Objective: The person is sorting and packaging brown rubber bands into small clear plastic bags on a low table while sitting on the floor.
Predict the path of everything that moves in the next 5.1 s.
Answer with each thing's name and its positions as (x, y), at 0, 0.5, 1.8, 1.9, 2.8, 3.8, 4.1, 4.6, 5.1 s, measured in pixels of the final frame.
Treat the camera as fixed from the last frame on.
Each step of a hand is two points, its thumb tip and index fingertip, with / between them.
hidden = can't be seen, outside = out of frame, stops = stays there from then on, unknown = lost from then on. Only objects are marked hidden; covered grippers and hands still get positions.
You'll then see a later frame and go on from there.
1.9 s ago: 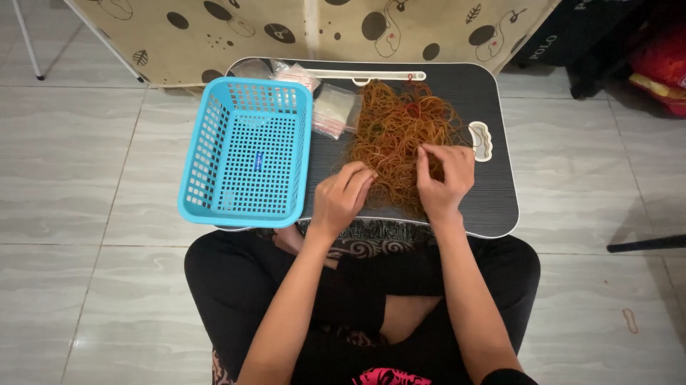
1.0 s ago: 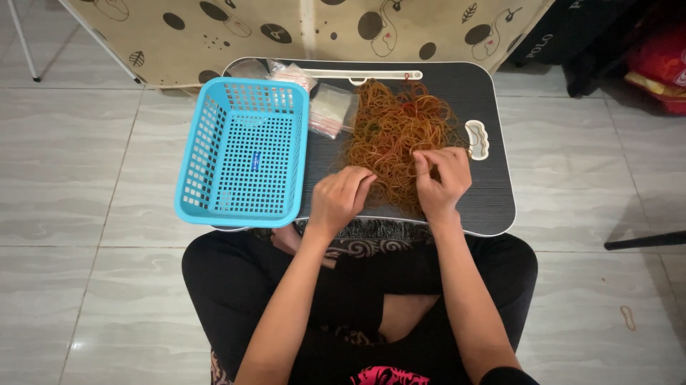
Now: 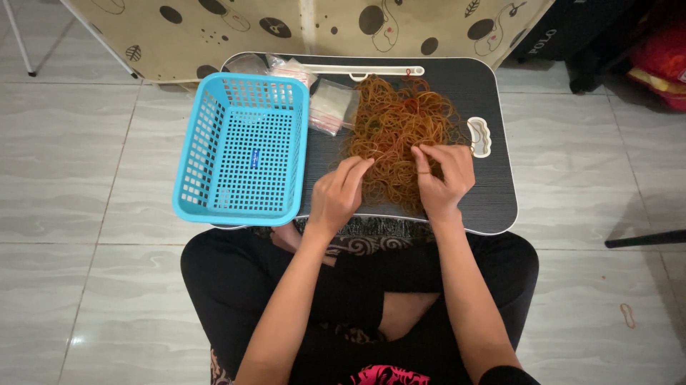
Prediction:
left hand: (360, 168)/(371, 161) (369, 169)/(371, 161) (364, 167)/(363, 158) (365, 166)/(362, 158) (361, 163)/(359, 157) (361, 164)/(360, 159) (361, 165)/(360, 160) (361, 161)/(362, 155) (349, 147)/(352, 106)
right hand: (415, 143)/(420, 145) (415, 145)/(419, 149) (420, 151)/(421, 166) (418, 153)/(420, 167) (406, 200)/(405, 195) (408, 200)/(408, 197) (426, 164)/(428, 150) (410, 156)/(431, 122) (396, 162)/(416, 126)

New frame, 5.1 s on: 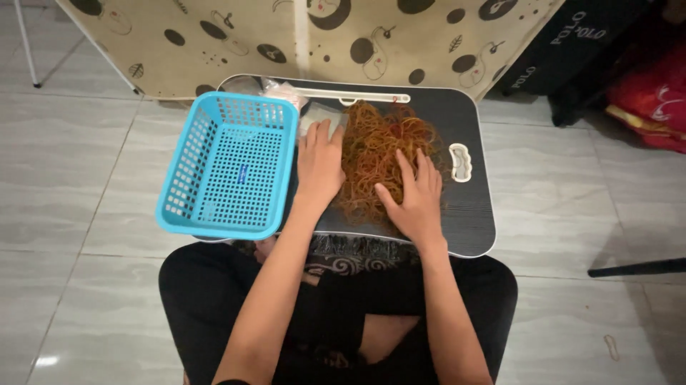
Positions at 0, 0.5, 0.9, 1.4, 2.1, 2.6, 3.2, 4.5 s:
small clear zip bag: hidden hidden hidden (306, 144) (307, 158) (307, 169) (359, 180) (363, 195)
left hand: (335, 168)/(338, 130) (322, 143)/(324, 144) (323, 143)/(327, 155) (306, 153)/(304, 154) (301, 159)/(305, 154) (299, 179)/(298, 182) (341, 196)/(345, 185) (332, 217)/(317, 196)
right hand: (378, 184)/(398, 151) (377, 184)/(398, 151) (377, 185)/(398, 153) (376, 184)/(397, 152) (376, 185)/(397, 153) (382, 181)/(413, 145) (345, 209)/(345, 196) (388, 203)/(396, 203)

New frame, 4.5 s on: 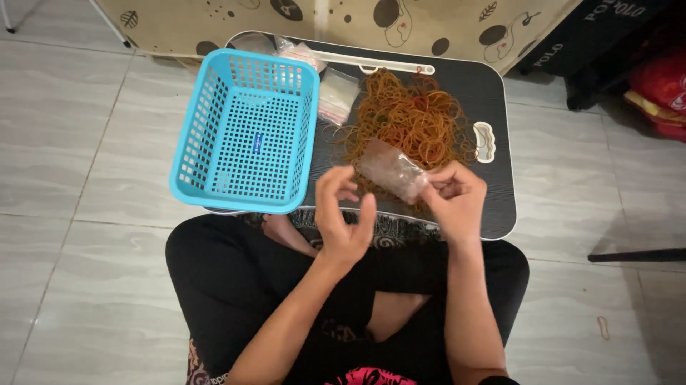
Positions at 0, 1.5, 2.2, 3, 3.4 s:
small clear zip bag: (392, 171) (390, 206) (358, 177) (368, 181) (365, 180)
left hand: (368, 194)/(352, 170) (410, 220)/(390, 184) (365, 184)/(362, 160) (378, 192)/(373, 167) (371, 189)/(371, 164)
right hand: (418, 181)/(428, 182) (414, 198)/(412, 193) (458, 177)/(464, 164) (442, 162)/(428, 154) (441, 143)/(431, 130)

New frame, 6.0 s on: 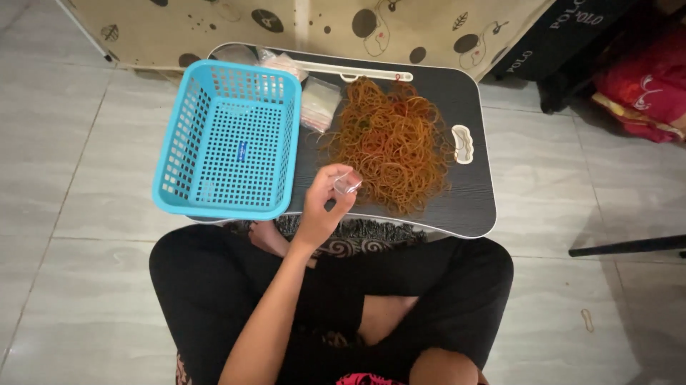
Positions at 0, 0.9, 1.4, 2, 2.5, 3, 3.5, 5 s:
small clear zip bag: (345, 184) (348, 183) (345, 182) (343, 190) (346, 194) (347, 193) (359, 202) (358, 204)
brown rubber band: hidden hidden hidden hidden (414, 179) (402, 190) (392, 208) (376, 206)
left hand: (356, 190)/(351, 168) (358, 192)/(352, 170) (352, 191)/(350, 170) (359, 201)/(347, 169) (364, 202)/(345, 175) (369, 205)/(348, 174) (384, 220)/(358, 179) (384, 225)/(359, 180)

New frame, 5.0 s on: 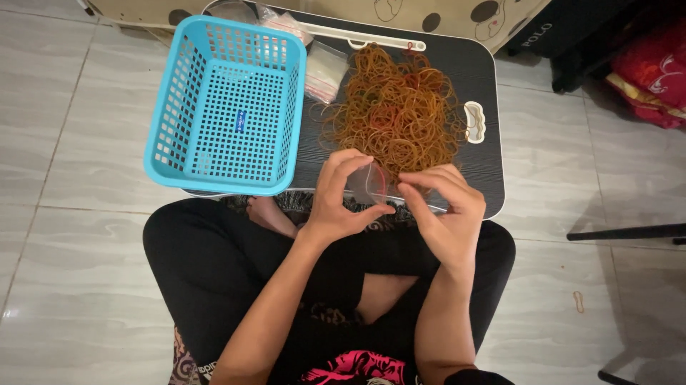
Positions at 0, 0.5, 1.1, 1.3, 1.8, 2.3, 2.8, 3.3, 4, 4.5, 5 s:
small clear zip bag: (370, 183) (343, 165) (345, 160) (344, 160) (343, 158) (343, 157) (344, 157) (342, 158) (344, 160) (359, 175) (365, 181)
red rubber band: hidden hidden hidden hidden hidden (419, 98) (411, 111) (413, 96) (450, 100) (441, 161) (408, 171)
left hand: (396, 207)/(372, 157) (360, 180)/(344, 142) (358, 169)/(346, 138) (358, 172)/(347, 140) (354, 170)/(343, 136) (356, 169)/(344, 136) (358, 170)/(346, 137) (355, 170)/(345, 137) (354, 175)/(345, 138) (385, 195)/(357, 154) (393, 205)/(362, 156)
right hand: (401, 182)/(399, 179) (431, 163)/(432, 157) (397, 117)/(404, 113) (391, 114)/(402, 113) (400, 108)/(404, 111) (428, 94)/(434, 89) (412, 109)/(414, 107) (420, 94)/(422, 94) (466, 99)/(459, 98) (471, 139)/(458, 151) (424, 155)/(423, 180)

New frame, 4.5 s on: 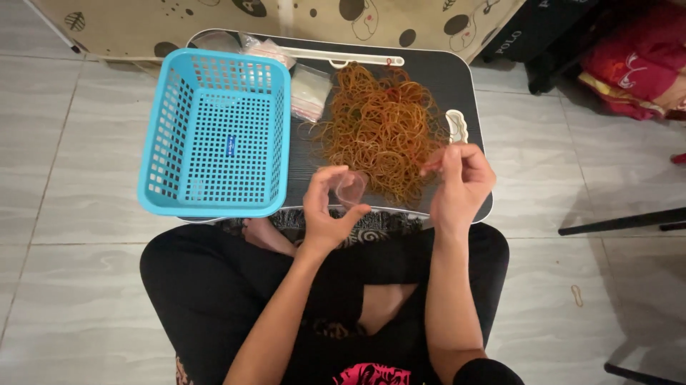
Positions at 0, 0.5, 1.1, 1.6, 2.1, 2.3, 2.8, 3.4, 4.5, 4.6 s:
small clear zip bag: (349, 188) (355, 194) (357, 198) (358, 199) (342, 189) (342, 189) (349, 199) (361, 201) stops
red rubber band: (427, 169) (395, 181) (376, 192) (369, 200) (345, 184) (342, 185) (349, 198) (363, 198) (357, 201) (359, 203)
left hand: (375, 206)/(345, 168) (384, 215)/(351, 170) (388, 220)/(355, 173) (389, 220)/(356, 174) (358, 211)/(339, 166) (363, 213)/(338, 165) (376, 228)/(346, 173) (388, 224)/(363, 177) (389, 222)/(354, 180) (391, 224)/(357, 181)
right hand: (453, 146)/(442, 158) (410, 165)/(410, 189) (388, 174)/(402, 203) (375, 179)/(400, 209) (414, 165)/(413, 202) (424, 162)/(416, 197) (442, 149)/(430, 181) (377, 147)/(377, 132) (402, 184)/(405, 184) (392, 188)/(393, 190)

